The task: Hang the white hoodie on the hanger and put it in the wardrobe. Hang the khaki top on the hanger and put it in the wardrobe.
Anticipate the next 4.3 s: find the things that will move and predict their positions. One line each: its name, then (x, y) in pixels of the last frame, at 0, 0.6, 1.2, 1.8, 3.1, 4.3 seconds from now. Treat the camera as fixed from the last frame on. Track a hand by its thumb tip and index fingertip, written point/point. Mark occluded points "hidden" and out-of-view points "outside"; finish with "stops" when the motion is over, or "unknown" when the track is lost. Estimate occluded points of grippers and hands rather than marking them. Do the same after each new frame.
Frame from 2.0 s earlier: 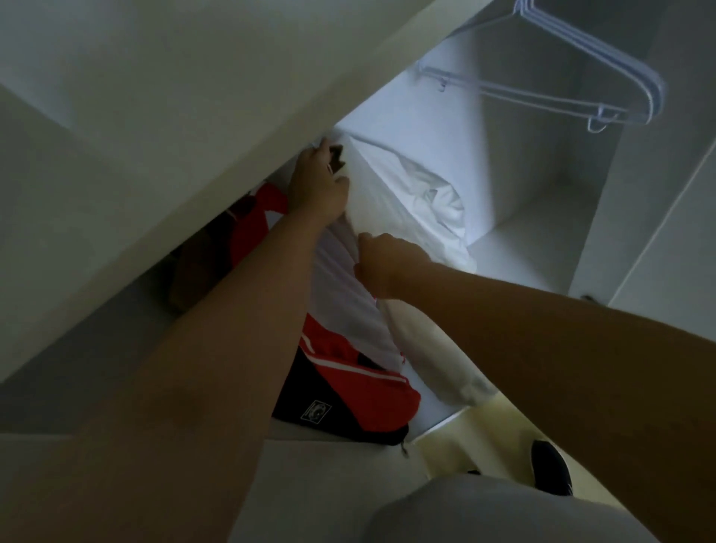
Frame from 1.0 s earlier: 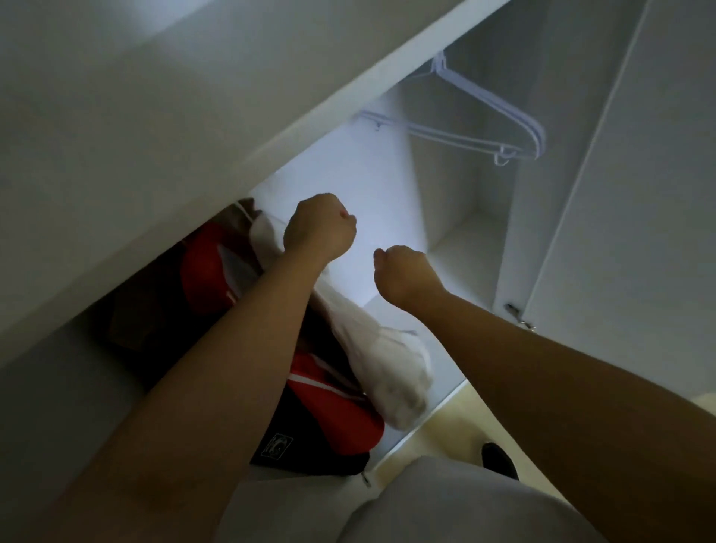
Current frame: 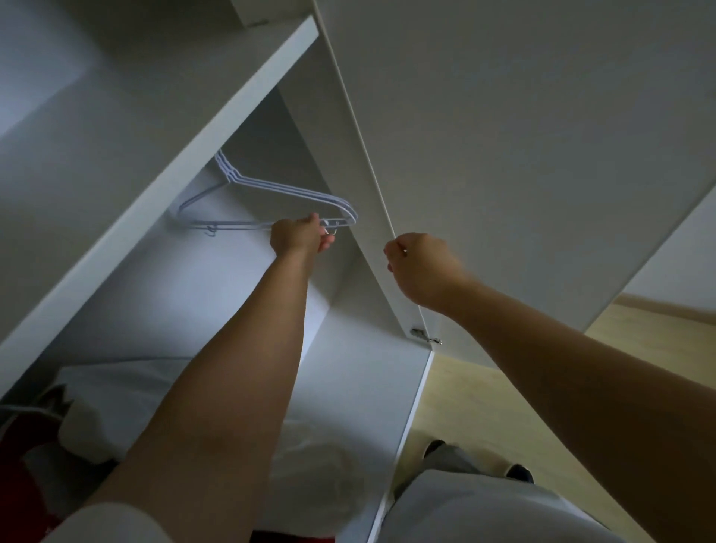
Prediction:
white wire hanger: (263, 205) (264, 202) (272, 279) (573, 337) hidden hidden
left hand: (313, 216)/(320, 230) (297, 193)/(304, 202) (309, 242)/(317, 248) (558, 340)/(561, 342) unknown
right hand: (394, 241)/(392, 262) (386, 223)/(386, 245) (354, 222)/(355, 220) (606, 312)/(616, 368) unknown

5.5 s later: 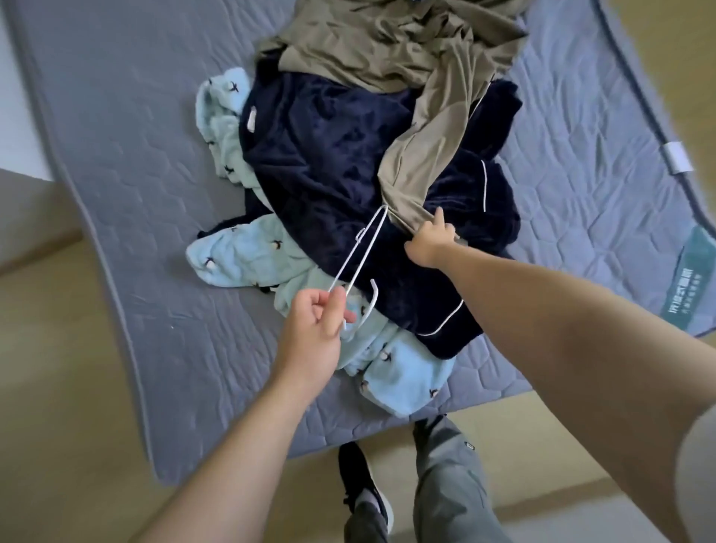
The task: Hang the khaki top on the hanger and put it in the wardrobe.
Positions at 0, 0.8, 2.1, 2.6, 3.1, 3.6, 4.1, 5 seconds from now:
white wire hanger: (347, 280) (241, 466) hidden outside hidden outside hidden outside
khaki top: (420, 73) (378, 83) (215, 313) (215, 254) (181, 257) (80, 222) (151, 230) (66, 199)
left hand: (339, 285)/(338, 302) (230, 386)/(248, 389) unknown
right hand: (411, 246)/(427, 229) (298, 371)/(278, 362) (92, 532)/outside unknown

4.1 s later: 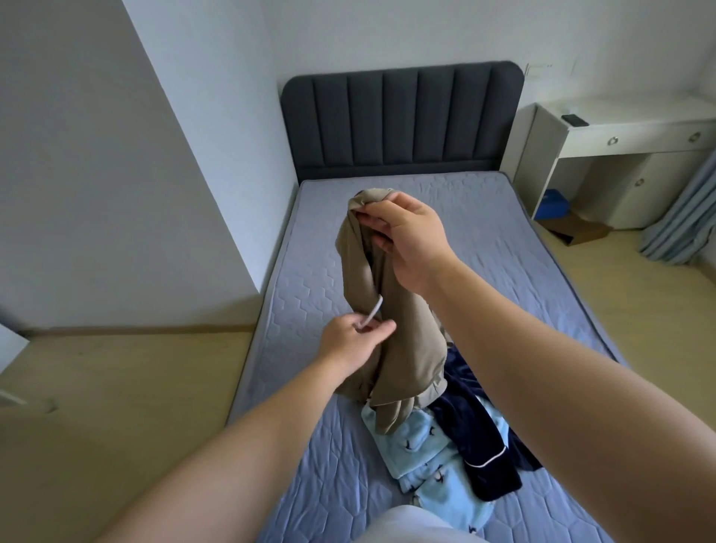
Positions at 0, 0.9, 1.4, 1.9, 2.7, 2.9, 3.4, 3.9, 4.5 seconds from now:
white wire hanger: (364, 322) (374, 342) (372, 344) (374, 344) (323, 219) (327, 212) (286, 219) (262, 233) (245, 251)
khaki top: (394, 313) (380, 295) (383, 293) (364, 286) (383, 333) (376, 355) (362, 337) (364, 316) (363, 330)
left hand: (394, 323)/(380, 332) (448, 347)/(399, 347) (403, 348)/(384, 343) (419, 355)/(383, 342) (324, 240)/(329, 267) (331, 231)/(331, 263) (290, 229)/(305, 264) (263, 239)/(272, 278) (285, 263)/(275, 272)
right hand: (366, 212)/(367, 209) (354, 190)/(347, 180) (360, 178)/(360, 168) (329, 155)/(321, 147) (398, 241)/(395, 240) (402, 327)/(375, 303) (400, 311)/(391, 311) (427, 245)/(418, 250) (395, 227)/(399, 257)

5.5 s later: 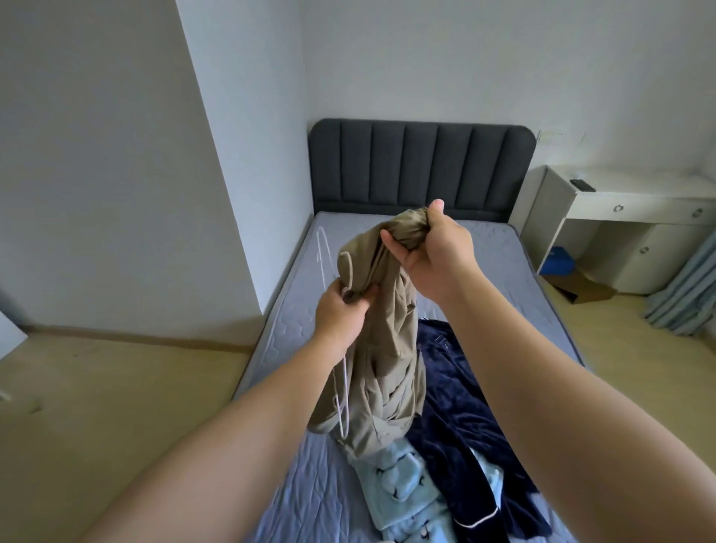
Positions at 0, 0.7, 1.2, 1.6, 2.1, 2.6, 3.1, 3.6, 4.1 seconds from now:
white wire hanger: (336, 325) (359, 140) (382, 178) (356, 247) (361, 328) (338, 298) (288, 348) (316, 234) (348, 194)
khaki top: (380, 336) (397, 254) (368, 310) (397, 332) (426, 339) (436, 324) (430, 314) (419, 286) (359, 313)
left hand: (374, 288)/(364, 286) (361, 123)/(363, 123) (386, 188)/(387, 179) (365, 260)/(375, 239) (400, 324)/(400, 313) (344, 330)/(356, 320) (299, 253)/(307, 258) (294, 157)/(312, 146) (318, 128)/(354, 145)
right hand: (429, 202)/(409, 215) (453, 158)/(476, 140) (385, 203)/(388, 201) (381, 220)/(392, 222) (398, 216)/(403, 223) (521, 188)/(524, 189) (513, 207)/(513, 215) (474, 192)/(464, 232) (418, 301)/(393, 296)

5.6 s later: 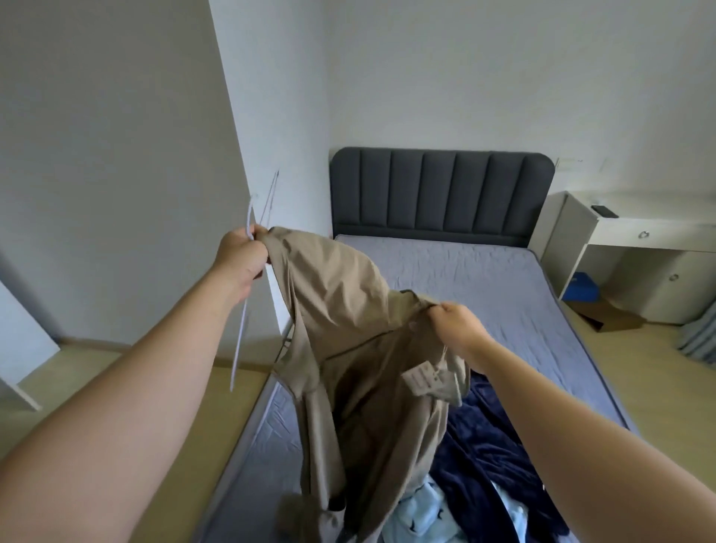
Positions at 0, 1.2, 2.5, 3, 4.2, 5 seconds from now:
white wire hanger: (251, 274) (363, 332) (393, 223) (400, 232) (417, 339) (250, 377)
khaki top: (358, 369) (407, 430) (413, 447) (425, 441) (403, 422) (254, 457)
left hand: (265, 248)/(271, 242) (374, 280)/(374, 270) (365, 416)/(350, 427) (419, 481)/(410, 474) (281, 330)/(279, 323) (22, 280)/(27, 322)
right hand: (434, 311)/(426, 327) (380, 303)/(389, 328) (411, 284)/(402, 306) (424, 269)/(420, 289) (420, 301)/(465, 323) (250, 312)/(305, 332)

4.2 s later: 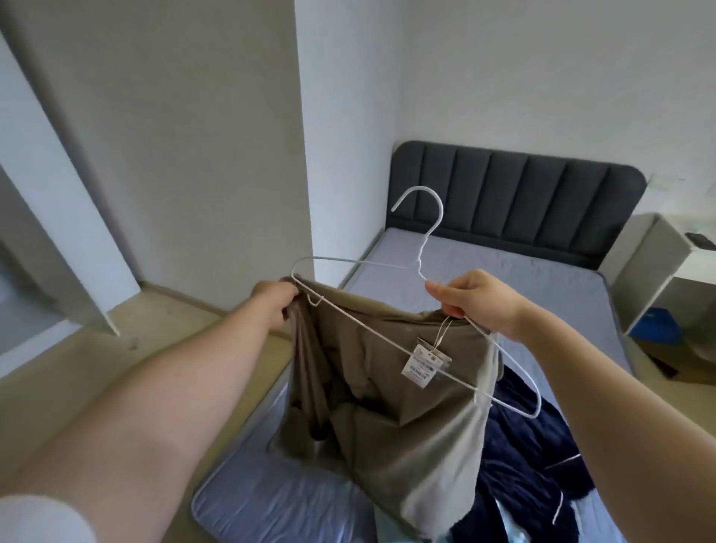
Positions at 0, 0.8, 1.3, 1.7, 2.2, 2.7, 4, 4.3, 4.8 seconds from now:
white wire hanger: (414, 319) (255, 320) (129, 315) (55, 305) outside outside outside outside outside
khaki top: (392, 397) (248, 389) (108, 396) outside outside outside outside outside outside
left hand: (301, 295)/(300, 289) (97, 205)/(100, 243) (94, 316)/(101, 301) outside outside outside outside outside outside
right hand: (423, 283)/(465, 312) (265, 264)/(310, 292) (107, 251)/(150, 284) (47, 264)/(57, 277) outside outside/(1, 193) outside outside outside

